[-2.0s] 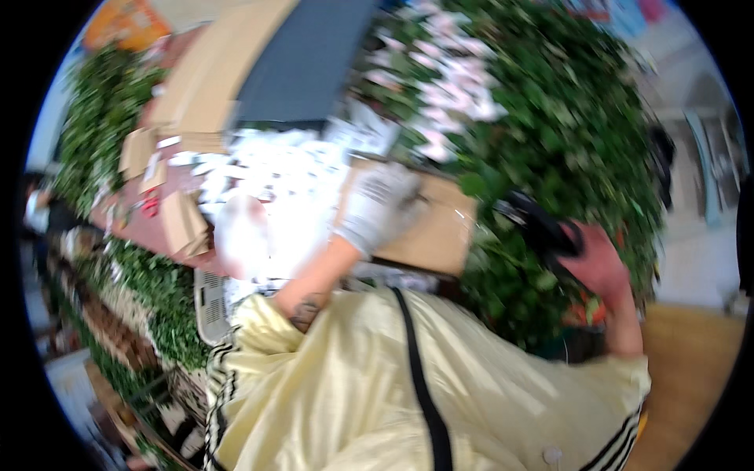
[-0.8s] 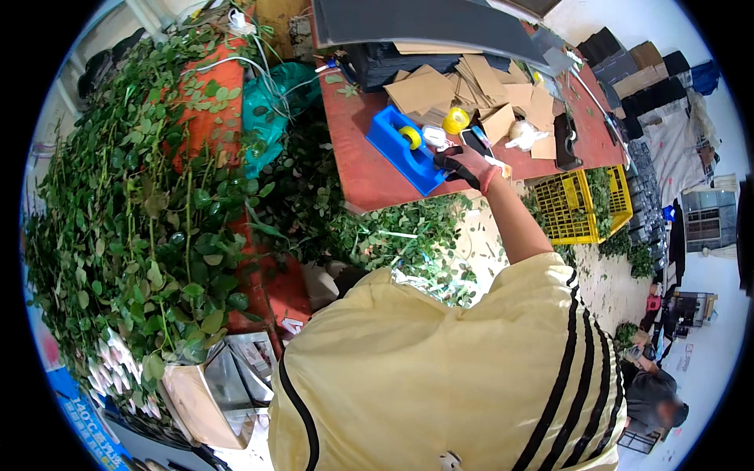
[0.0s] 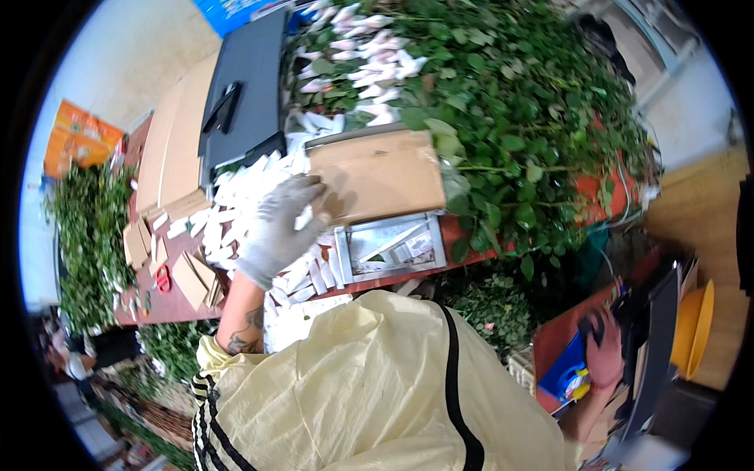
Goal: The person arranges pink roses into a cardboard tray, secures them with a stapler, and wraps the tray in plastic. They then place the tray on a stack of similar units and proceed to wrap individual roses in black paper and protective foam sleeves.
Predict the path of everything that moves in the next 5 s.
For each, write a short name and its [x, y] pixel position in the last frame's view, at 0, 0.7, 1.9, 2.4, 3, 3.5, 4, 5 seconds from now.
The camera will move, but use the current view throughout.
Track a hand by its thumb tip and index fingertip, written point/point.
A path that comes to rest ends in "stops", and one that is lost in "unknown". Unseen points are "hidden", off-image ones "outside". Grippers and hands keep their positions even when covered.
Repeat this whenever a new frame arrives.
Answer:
cardboard-wrapped rose bouquet: [386, 174] [399, 173] [316, 125] [316, 125] [377, 181] [372, 195] [372, 202] [375, 177]
strip of clear tape: hidden hidden [545, 400] [517, 353] [435, 233] [429, 174] [430, 182] [445, 182]
left hand: [317, 219]/[314, 186] [367, 199]/[360, 163] [542, 383]/[534, 383] [504, 390]/[499, 385] [410, 150]/[406, 139] [416, 116]/[408, 121] [408, 124]/[408, 120] [340, 188]/[327, 149]
right hand: [582, 336]/[587, 315] [382, 130]/[386, 109] [529, 421]/[543, 413] [491, 440]/[497, 431] [455, 292]/[470, 265] [446, 251]/[446, 233] [444, 243]/[445, 229] [461, 224]/[456, 213]

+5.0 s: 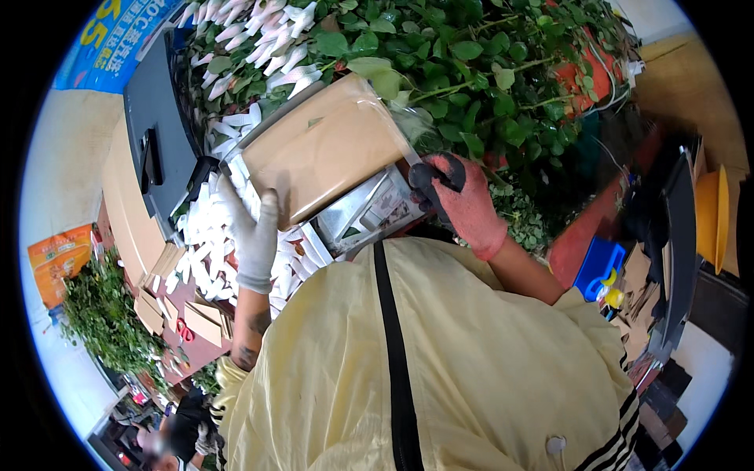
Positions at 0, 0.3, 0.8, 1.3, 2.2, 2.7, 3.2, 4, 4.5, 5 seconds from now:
cardboard-wrapped rose bouquet: [332, 144] [330, 142] [328, 150] [330, 135] [278, 176] [324, 120] hidden outside [381, 470] [395, 462]
left hand: [282, 194]/[250, 162] [393, 162]/[384, 147] [387, 158]/[379, 155] [379, 182]/[358, 147] [256, 196]/[270, 167] [207, 180]/[264, 153] unknown
right hand: [432, 179]/[422, 167] [425, 181]/[422, 168] [410, 188]/[412, 176] [421, 191]/[432, 176] [310, 158]/[301, 149] [421, 171]/[447, 113] unknown

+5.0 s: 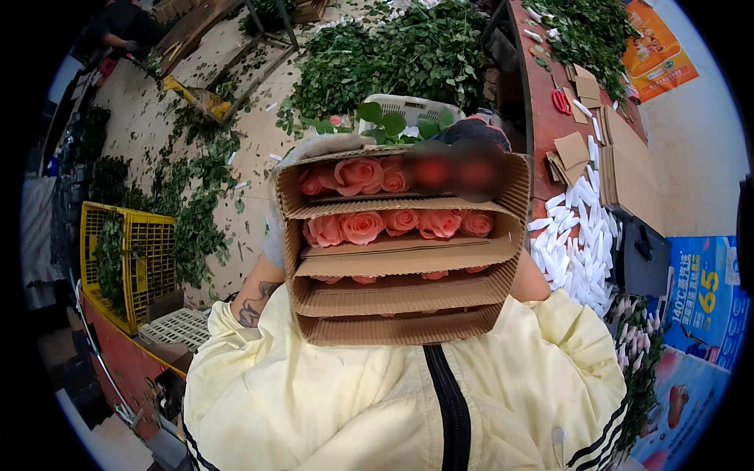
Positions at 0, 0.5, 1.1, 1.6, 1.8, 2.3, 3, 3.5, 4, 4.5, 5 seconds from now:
cardboard-wrapped rose bouquet: [401, 235] [416, 232] [472, 196] [259, 109] [204, 98] [185, 12] outside outside hidden hidden hidden
left hand: [279, 162]/[326, 135] [270, 170]/[335, 150] [335, 145]/[396, 146] [297, 156]/[276, 113] [238, 150]/[224, 115] [183, 34]/[174, 31] [184, 83]/[175, 88] [186, 51]/[180, 50] [270, 55]/[268, 39] [367, 183]/[391, 155] [519, 315]/[554, 298]
right hand: [446, 160]/[453, 139] [484, 210]/[493, 186] [480, 201]/[481, 184] [306, 119]/[311, 116] [249, 96]/[256, 99] [206, 13]/[208, 20] [313, 102]/[320, 109] [285, 120]/[287, 125] [268, 266]/[275, 272] [326, 350]/[334, 350] [464, 382]/[476, 382]

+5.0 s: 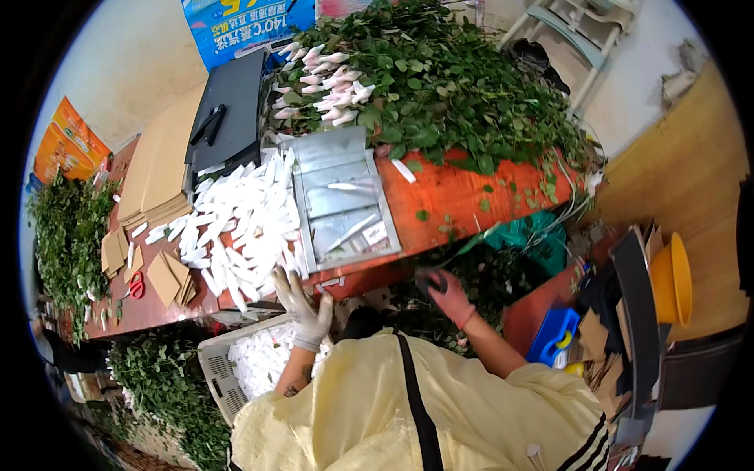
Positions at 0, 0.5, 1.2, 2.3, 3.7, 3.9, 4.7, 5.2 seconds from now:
black stapler: [209, 125] [209, 125] [209, 125] [209, 125] [166, 180] stops
black wrapping sheet: [230, 108] [230, 108] [230, 108] [230, 108] [211, 111] [220, 122] [219, 103] [379, 120]
left hand: [328, 296]/[291, 272] [318, 202]/[306, 174] [267, 172]/[253, 169] [237, 205]/[228, 191] [143, 180]/[168, 155] [194, 183]/[198, 176] [93, 287]/[81, 262] [342, 176]/[345, 147]
right hand: [429, 285]/[424, 272] [394, 154]/[392, 136] [367, 83]/[362, 67] [375, 80]/[373, 72] [248, 133]/[242, 131] [234, 188]/[228, 183] outside outside

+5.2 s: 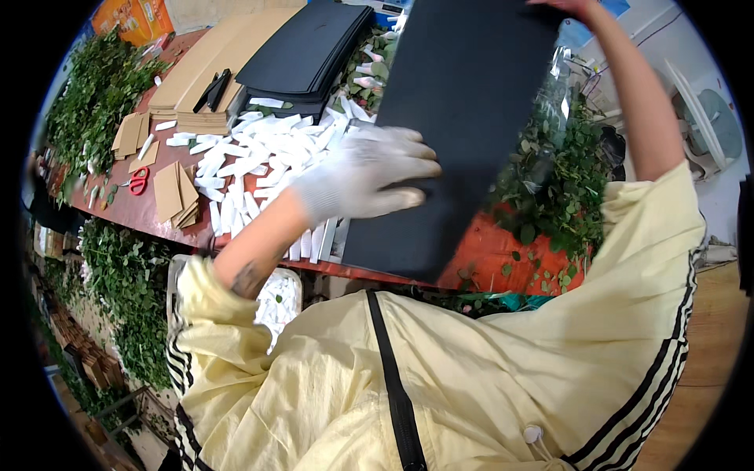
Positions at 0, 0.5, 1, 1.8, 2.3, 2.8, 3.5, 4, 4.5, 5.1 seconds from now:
black wrapping sheet: [454, 135] [398, 144] [378, 211] [367, 216] [368, 212] [397, 199] [394, 173] [385, 161] [378, 213] [379, 188]
small brown cardboard piece: hidden hidden hidden hidden hidden hidden [159, 186] [451, 100] [380, 194] [378, 193]
left hand: [410, 201]/[428, 172] [377, 211]/[381, 198] [383, 204]/[383, 188] [361, 199]/[367, 176] [368, 198]/[371, 176] [371, 207]/[374, 201] [172, 202]/[146, 201] [328, 152]/[326, 98] [337, 215]/[350, 210] [339, 212]/[349, 208]
right hand: [523, 4]/outside [494, 125]/[468, 102] [392, 212]/[379, 194] [486, 184]/[494, 176] [459, 231]/[461, 236] [404, 219]/[390, 195] [396, 220]/[383, 198] [450, 99]/[443, 88] [391, 188]/[392, 194] [386, 191]/[387, 197]

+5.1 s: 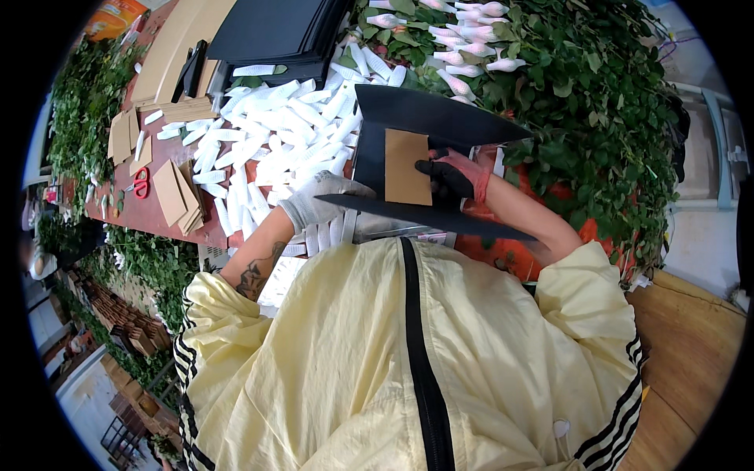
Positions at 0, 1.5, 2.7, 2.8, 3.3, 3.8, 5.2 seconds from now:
black wrapping sheet: [406, 171] [416, 168] [412, 177] [411, 178] [401, 174] [407, 178] [406, 202]
small brown cardboard piece: [408, 167] [430, 139] [399, 215] [400, 214] [422, 178] [407, 167] [391, 174]
left hand: [358, 202]/[371, 193] [347, 208]/[374, 196] [365, 218]/[372, 202] [364, 215]/[372, 201] [364, 215]/[373, 200] [364, 214]/[373, 202] [366, 129]/[368, 121]
right hand: [418, 167]/[419, 171] [474, 143]/[457, 110] [450, 235]/[415, 199] [450, 234]/[412, 205] [449, 174]/[439, 142] [428, 170]/[423, 157] [409, 163]/[425, 155]

